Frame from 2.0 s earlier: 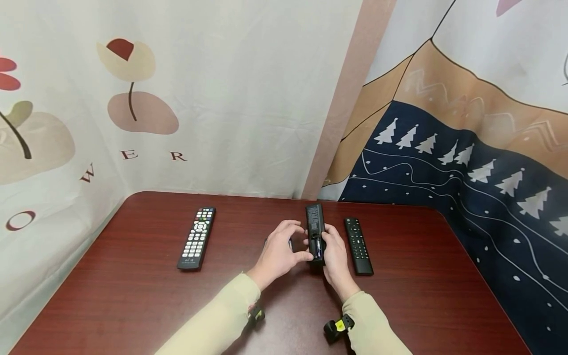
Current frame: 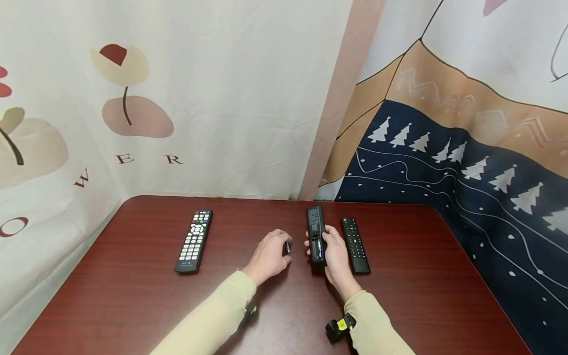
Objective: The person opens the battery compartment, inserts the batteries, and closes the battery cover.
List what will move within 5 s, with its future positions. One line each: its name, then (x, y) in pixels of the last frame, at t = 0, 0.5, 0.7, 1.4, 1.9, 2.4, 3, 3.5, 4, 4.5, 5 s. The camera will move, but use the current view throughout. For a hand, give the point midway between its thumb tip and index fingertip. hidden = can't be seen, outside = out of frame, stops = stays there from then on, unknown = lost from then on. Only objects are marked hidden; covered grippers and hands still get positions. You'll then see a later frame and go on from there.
blue and silver battery: (288, 248) (288, 248) (288, 248) (288, 246) (288, 246) (292, 243) (295, 242) (299, 242) (304, 243) (308, 245) (309, 246)
left hand: (283, 251) (283, 251) (282, 252) (282, 249) (282, 249) (287, 244) (291, 243) (294, 243) (299, 243) (303, 245) (304, 246)

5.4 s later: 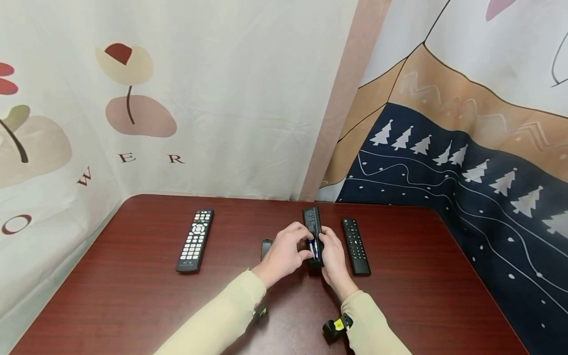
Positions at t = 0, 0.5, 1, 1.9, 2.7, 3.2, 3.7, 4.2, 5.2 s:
left hand: (306, 247) (308, 249) (311, 251) (312, 253) (312, 254) (311, 253) (308, 256) (306, 256) (279, 251)

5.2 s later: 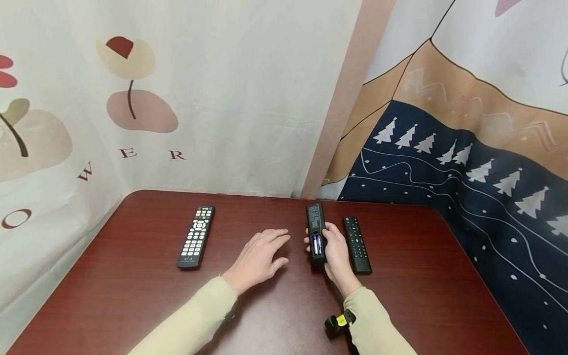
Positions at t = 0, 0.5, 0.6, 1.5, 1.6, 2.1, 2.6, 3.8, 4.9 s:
black battery cover: (268, 248) (268, 248) (268, 248) (268, 250) (268, 249) (268, 249) (270, 246) (286, 244) (300, 244)
left hand: (281, 249) (270, 248) (268, 248) (263, 250) (263, 249) (263, 249) (267, 246) (283, 245) (293, 246)
right hand: (313, 227) (313, 227) (312, 228) (310, 228) (310, 228) (309, 228) (308, 229) (304, 230) (300, 229)

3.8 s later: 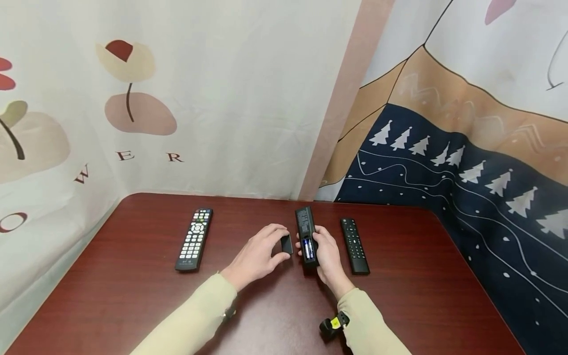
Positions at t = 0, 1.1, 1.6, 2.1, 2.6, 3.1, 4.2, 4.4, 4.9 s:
black battery cover: (286, 245) (299, 245) (303, 246) (305, 246) (305, 246) (305, 246) (309, 247) stops
left hand: (282, 246) (292, 247) (295, 247) (297, 247) (299, 248) (298, 247) (300, 253) stops

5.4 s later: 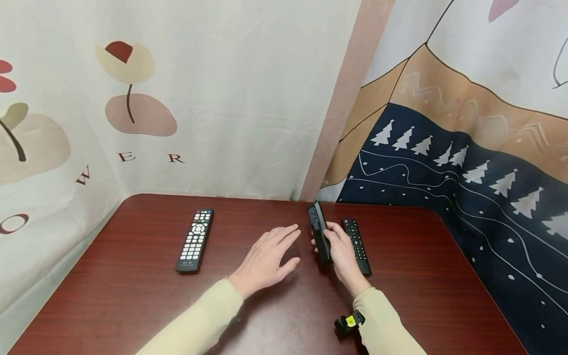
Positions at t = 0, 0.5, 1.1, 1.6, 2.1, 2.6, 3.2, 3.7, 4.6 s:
slim black remote control: (320, 233) (333, 232) (349, 234) (359, 233) (368, 234) (373, 236) (377, 240) (378, 243) (380, 246)
black battery cover: (322, 248) (334, 246) hidden hidden hidden hidden hidden hidden hidden
left hand: (291, 245) (281, 239) (271, 233) (259, 228) (249, 222) (243, 217) (238, 214) (235, 212) (231, 210)
right hand: (315, 227) (327, 226) (344, 226) (354, 227) (362, 229) (368, 234) (372, 239) (372, 243) (374, 245)

